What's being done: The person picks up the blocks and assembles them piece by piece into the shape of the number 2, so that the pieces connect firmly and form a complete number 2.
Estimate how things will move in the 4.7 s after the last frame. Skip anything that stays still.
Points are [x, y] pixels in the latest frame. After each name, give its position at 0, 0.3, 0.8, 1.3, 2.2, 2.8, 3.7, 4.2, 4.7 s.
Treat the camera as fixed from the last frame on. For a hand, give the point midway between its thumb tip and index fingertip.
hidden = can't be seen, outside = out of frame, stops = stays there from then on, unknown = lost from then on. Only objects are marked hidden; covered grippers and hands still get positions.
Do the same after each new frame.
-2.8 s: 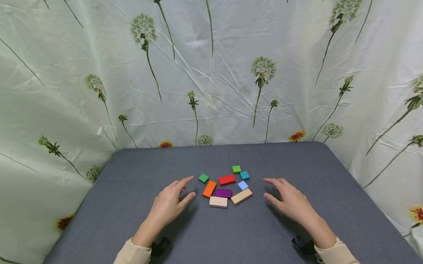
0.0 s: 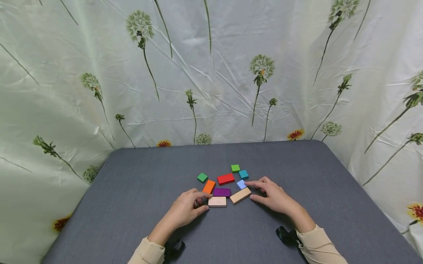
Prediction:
pale pink wooden block: [217, 201] [217, 202] [217, 202] [216, 204] [215, 213] stops
left hand: [208, 205] [209, 207] [208, 207] [208, 209] [207, 217] [206, 217] unknown

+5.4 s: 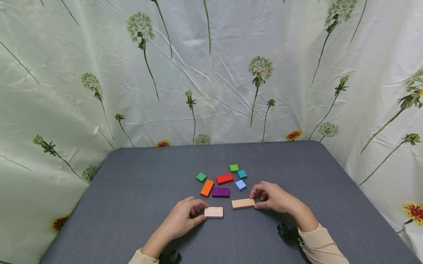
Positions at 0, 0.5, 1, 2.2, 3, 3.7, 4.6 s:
long tan wooden block: [243, 204] [242, 208] [235, 210] [235, 213] stops
right hand: [252, 206] [251, 212] [244, 215] [244, 217] [241, 205] [230, 197] [226, 196]

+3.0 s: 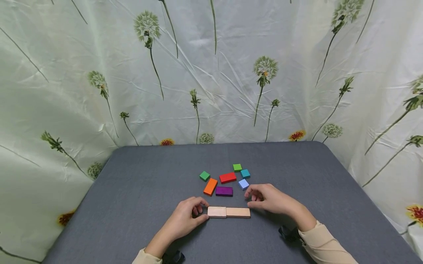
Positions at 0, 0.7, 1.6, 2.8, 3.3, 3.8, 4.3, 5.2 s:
purple rectangular block: [224, 191] [224, 191] [224, 192] [218, 199] [216, 200] stops
right hand: [245, 204] [233, 196] [230, 195] [224, 199] [221, 200] [220, 199] [219, 198] [218, 195]

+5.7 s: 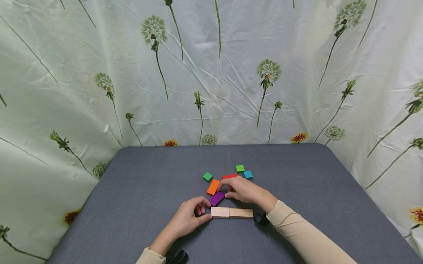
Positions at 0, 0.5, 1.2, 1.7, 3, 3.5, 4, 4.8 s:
right hand: [221, 195] [221, 196] [221, 196] [221, 196] [231, 183] [232, 180] stops

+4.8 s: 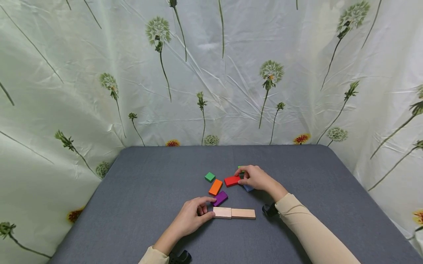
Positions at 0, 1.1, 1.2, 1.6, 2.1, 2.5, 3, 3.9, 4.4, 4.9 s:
red rectangular block: [233, 180] [231, 187] stops
right hand: [235, 180] [234, 185] [234, 185] [233, 187] [233, 187] [233, 187] [234, 188] [234, 188] [239, 186] [246, 187]

